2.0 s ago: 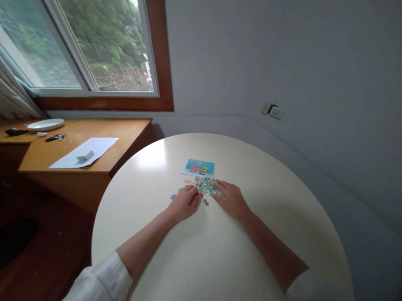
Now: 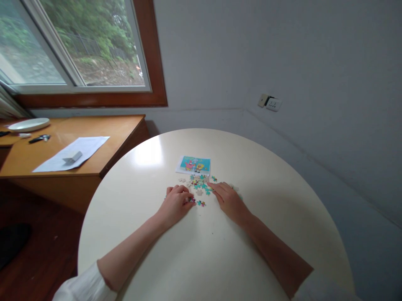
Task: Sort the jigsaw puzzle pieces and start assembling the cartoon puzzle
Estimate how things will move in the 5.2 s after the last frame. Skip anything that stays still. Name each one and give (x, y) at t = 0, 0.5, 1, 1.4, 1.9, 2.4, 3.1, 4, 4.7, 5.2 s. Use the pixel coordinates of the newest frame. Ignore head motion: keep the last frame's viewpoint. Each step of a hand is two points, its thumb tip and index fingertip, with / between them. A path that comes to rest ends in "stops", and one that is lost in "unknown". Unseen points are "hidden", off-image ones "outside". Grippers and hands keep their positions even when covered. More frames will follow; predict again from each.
pink and teal puzzle piece: (201, 203) (201, 204) (201, 213) (205, 219) (205, 218) (206, 217) (206, 218) (207, 221) stops
teal puzzle piece with pink and white markings: hidden hidden (204, 199) (204, 200) (204, 201) (204, 203) (205, 210) (206, 214) stops
left hand: (195, 203)/(194, 198) (192, 200)/(199, 200) (198, 212)/(204, 218) (192, 209)/(198, 211) (205, 222)/(204, 223) (202, 221)/(205, 223) (194, 244)/(206, 221) (198, 247)/(206, 224) stops
right hand: (214, 191)/(204, 185) (201, 207)/(195, 207) (206, 197)/(205, 193) (204, 199)/(206, 197) (204, 199)/(205, 197) (203, 204)/(204, 204) (204, 206)/(205, 207) (204, 210)/(205, 211) stops

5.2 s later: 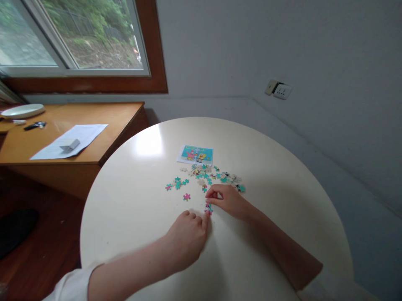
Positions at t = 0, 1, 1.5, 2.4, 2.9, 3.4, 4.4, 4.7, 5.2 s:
left hand: (200, 237)/(208, 214) (199, 236)/(207, 216) (201, 230)/(206, 218) (204, 215)/(204, 215) (204, 217)/(207, 213) (204, 218)/(205, 219) (202, 223)/(207, 215) stops
right hand: (207, 200)/(207, 201) (207, 205)/(207, 207) (212, 207)/(208, 207) (210, 209)/(208, 208) (212, 209)/(207, 208) (211, 214)/(206, 209) (210, 208)/(206, 212) (213, 218)/(202, 207) (212, 221)/(204, 207)

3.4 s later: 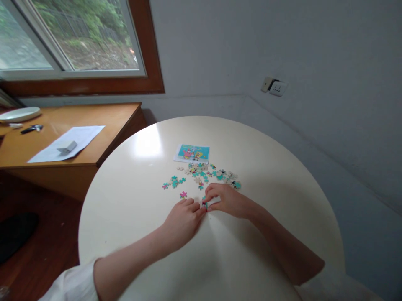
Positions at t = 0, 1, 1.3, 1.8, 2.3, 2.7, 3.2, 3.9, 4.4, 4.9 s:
left hand: (201, 214)/(202, 216) (199, 219)/(204, 211) (200, 219)/(205, 212) (201, 219)/(205, 211) (199, 217)/(204, 204) (200, 218)/(204, 208) (201, 220)/(204, 212) (201, 217)/(204, 208) (201, 224)/(205, 214) (196, 204)/(202, 197)
right hand: (208, 211)/(203, 205) (207, 204)/(203, 208) (209, 214)/(199, 204) (209, 217)/(201, 204) (209, 216)/(201, 204) (210, 217)/(201, 205) (211, 218)/(201, 205) (212, 218)/(202, 205) (211, 218)/(201, 206) (209, 214)/(201, 205)

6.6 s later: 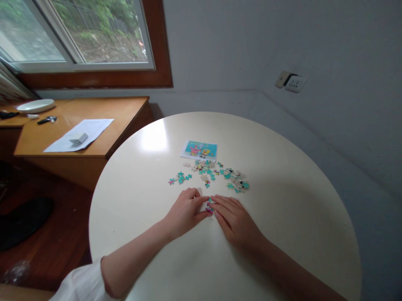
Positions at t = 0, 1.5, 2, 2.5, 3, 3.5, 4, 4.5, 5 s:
pile of loose puzzle pieces: (217, 172) (217, 172) (217, 172) (217, 172) (217, 172) (217, 172) (224, 173) (222, 177) (236, 179)
left hand: (211, 214)/(212, 200) (176, 172)/(175, 167) (183, 182)/(178, 185) (185, 182)/(183, 184) (193, 192)/(192, 186) (187, 183)/(188, 172) (184, 182)/(190, 178) (191, 191)/(201, 188) (187, 167)/(190, 168)
right hand: (217, 211)/(208, 207) (238, 191)/(233, 187) (239, 198)/(237, 197) (238, 198)/(237, 200) (237, 194)/(232, 194) (226, 192)/(219, 185) (198, 178)/(195, 169) (218, 179)/(214, 179) (203, 167)/(201, 169)

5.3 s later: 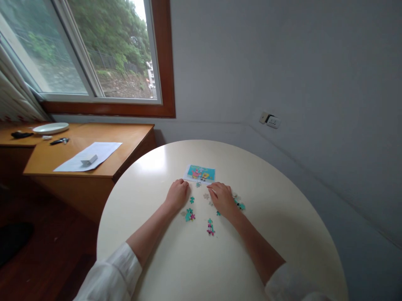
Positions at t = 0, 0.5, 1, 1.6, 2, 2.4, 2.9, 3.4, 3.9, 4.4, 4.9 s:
blue and pink puzzle piece: (175, 203) (175, 203) (175, 203) (175, 203) (175, 203) (175, 203) (165, 212) hidden hidden hidden hidden
pink and green puzzle piece: (186, 189) (184, 190) (183, 189) (180, 188) (182, 189) (181, 194) (171, 212) (168, 219) (168, 219) (168, 219) hidden
left hand: (187, 186)/(189, 189) (182, 188)/(186, 188) (178, 187)/(185, 186) (181, 190)/(184, 189) (175, 186)/(183, 183) (180, 188)/(184, 188) (175, 201)/(178, 202) (185, 200)/(193, 198) (186, 202)/(194, 198) (185, 194)/(190, 195) (185, 201)/(192, 199)
right hand: (210, 189)/(206, 189) (206, 194)/(203, 195) (202, 201)/(193, 198) (209, 198)/(198, 197) (208, 198)/(197, 198) (206, 200)/(195, 199) (201, 204)/(192, 204) (202, 203)/(190, 198) (199, 194)/(194, 186) (201, 196)/(195, 194) (204, 194)/(196, 187)

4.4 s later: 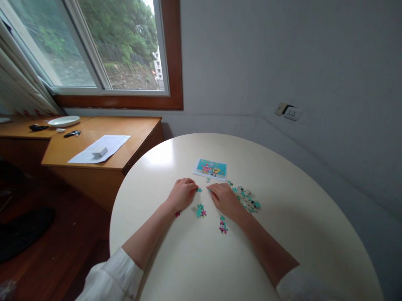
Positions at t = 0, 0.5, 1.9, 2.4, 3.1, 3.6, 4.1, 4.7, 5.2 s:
pink and teal puzzle piece: (223, 229) (223, 229) (223, 229) (223, 229) (223, 229) (223, 229) (223, 229) (263, 245) (260, 243)
teal puzzle piece: (199, 190) hidden (197, 189) (197, 189) (197, 189) (197, 189) (213, 193) (233, 198) (232, 197)
pile of loose puzzle pieces: (246, 198) (246, 198) (246, 198) (246, 198) (246, 198) (246, 198) (248, 202) (269, 209) (267, 209)
left hand: (194, 189)/(200, 190) (195, 196)/(202, 195) (182, 214)/(195, 212) (186, 235)/(190, 211) (189, 225)/(194, 216) (206, 223)/(206, 204) (192, 215)/(189, 197) (191, 216)/(191, 201) (188, 221)/(194, 207)
right hand: (212, 192)/(205, 190) (215, 190)/(206, 183) (206, 220)/(198, 216) (204, 216)/(202, 214) (206, 209)/(205, 208) (217, 198)/(214, 197) (196, 206)/(194, 189) (235, 205)/(229, 192) (233, 202)/(229, 190)

